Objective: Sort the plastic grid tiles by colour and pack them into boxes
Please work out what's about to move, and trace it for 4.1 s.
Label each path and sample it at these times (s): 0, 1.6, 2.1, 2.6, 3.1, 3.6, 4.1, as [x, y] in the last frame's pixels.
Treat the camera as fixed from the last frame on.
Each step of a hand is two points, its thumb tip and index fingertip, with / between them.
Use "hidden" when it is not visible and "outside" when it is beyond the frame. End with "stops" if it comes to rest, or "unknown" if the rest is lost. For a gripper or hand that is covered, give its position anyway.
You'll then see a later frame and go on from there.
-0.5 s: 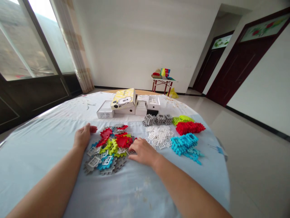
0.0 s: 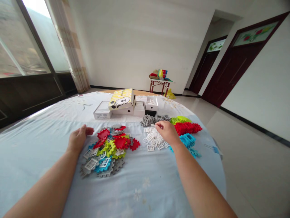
solid red tile: [122, 143] [131, 141] [177, 119] hidden hidden hidden hidden
solid red tile: [134, 144] [134, 144] [134, 144] [134, 144] [134, 143] [139, 140] [143, 138]
right hand: [157, 126]/[155, 126] [128, 150]/[131, 136] [176, 122]/[178, 115] [176, 119]/[177, 113] [131, 152]/[131, 138] [140, 136]/[142, 143] [144, 142]/[139, 134]

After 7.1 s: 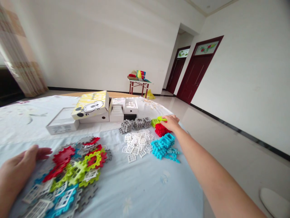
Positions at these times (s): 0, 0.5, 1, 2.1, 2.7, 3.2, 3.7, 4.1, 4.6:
lime green tile with round hole: [93, 160] [93, 160] [93, 160] [102, 156] [98, 157] [117, 133] [158, 118] hidden hidden
right hand: [161, 122]/[162, 119] [160, 128]/[159, 128] [134, 135]/[133, 132] [102, 160]/[103, 150] [98, 170]/[101, 153] [116, 142]/[120, 128] [157, 118]/[161, 114] [144, 121]/[144, 118] [103, 174]/[97, 158]

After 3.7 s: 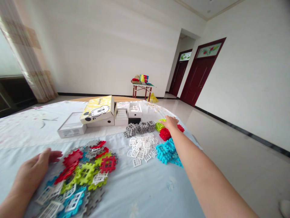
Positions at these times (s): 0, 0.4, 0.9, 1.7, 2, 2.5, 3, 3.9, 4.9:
red window tile: [108, 164] [108, 164] [107, 166] [165, 128] hidden hidden hidden hidden hidden
solid lime green tile: [102, 159] [102, 159] [102, 159] [102, 159] [102, 159] [102, 159] [106, 162] [139, 127] hidden
right hand: [161, 121]/[165, 118] [148, 125]/[148, 122] [110, 177]/[104, 162] [164, 129]/[166, 122] [160, 127]/[161, 121] [112, 169]/[107, 159] [115, 170]/[110, 162] [141, 133]/[142, 126] [126, 148]/[124, 145]

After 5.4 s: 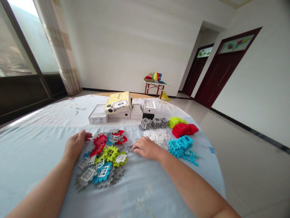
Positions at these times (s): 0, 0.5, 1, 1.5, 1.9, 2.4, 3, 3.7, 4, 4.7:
grey frame tile: [131, 148] [138, 144] [137, 144] [146, 121] hidden hidden hidden hidden hidden hidden
lime green window tile: [111, 153] [111, 153] [111, 153] [111, 153] [111, 153] [109, 154] [123, 147] [174, 120] [173, 121] hidden
right hand: [134, 152]/[133, 152] [139, 137]/[137, 136] [136, 150]/[135, 142] [146, 122]/[147, 116] [140, 129]/[140, 123] [114, 157]/[114, 148] [127, 151]/[126, 143] [176, 119]/[177, 117] [174, 118]/[174, 116] [154, 124]/[150, 120]

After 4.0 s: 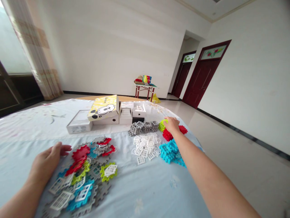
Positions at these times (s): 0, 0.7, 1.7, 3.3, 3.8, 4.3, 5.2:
solid red tile: [81, 153] [81, 153] [81, 156] [126, 161] [177, 124] [176, 127] hidden
left hand: [63, 146]/[70, 149] [63, 145]/[70, 149] [80, 155]/[78, 155] [62, 151]/[61, 151] unknown
right hand: [164, 121]/[165, 119] [144, 128]/[140, 125] [126, 171]/[122, 170] [126, 173]/[126, 155] [174, 126]/[178, 123] [174, 126]/[176, 124] [115, 187]/[111, 174]

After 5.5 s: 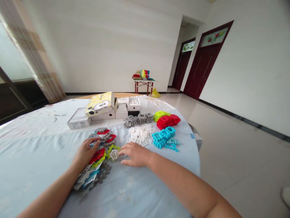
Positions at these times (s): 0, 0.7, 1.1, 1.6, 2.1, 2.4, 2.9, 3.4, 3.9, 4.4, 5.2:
white window tile: [116, 154] [119, 152] [118, 157] [118, 154] [119, 141] [123, 146] [129, 155] [129, 155] [130, 154] [131, 153] hidden
left hand: [101, 141]/[101, 139] [100, 135]/[100, 134] [96, 135]/[97, 133] [122, 159]/[122, 152] [129, 143]/[127, 136] [133, 131]/[132, 126] [127, 140]/[127, 136] [129, 136]/[130, 131] [131, 161]/[130, 151] [132, 158]/[132, 150] [125, 162]/[126, 151]
right hand: [121, 164]/[119, 156] [122, 158]/[120, 150] [130, 146]/[127, 139] [138, 151]/[136, 148] [138, 155]/[136, 153] stops

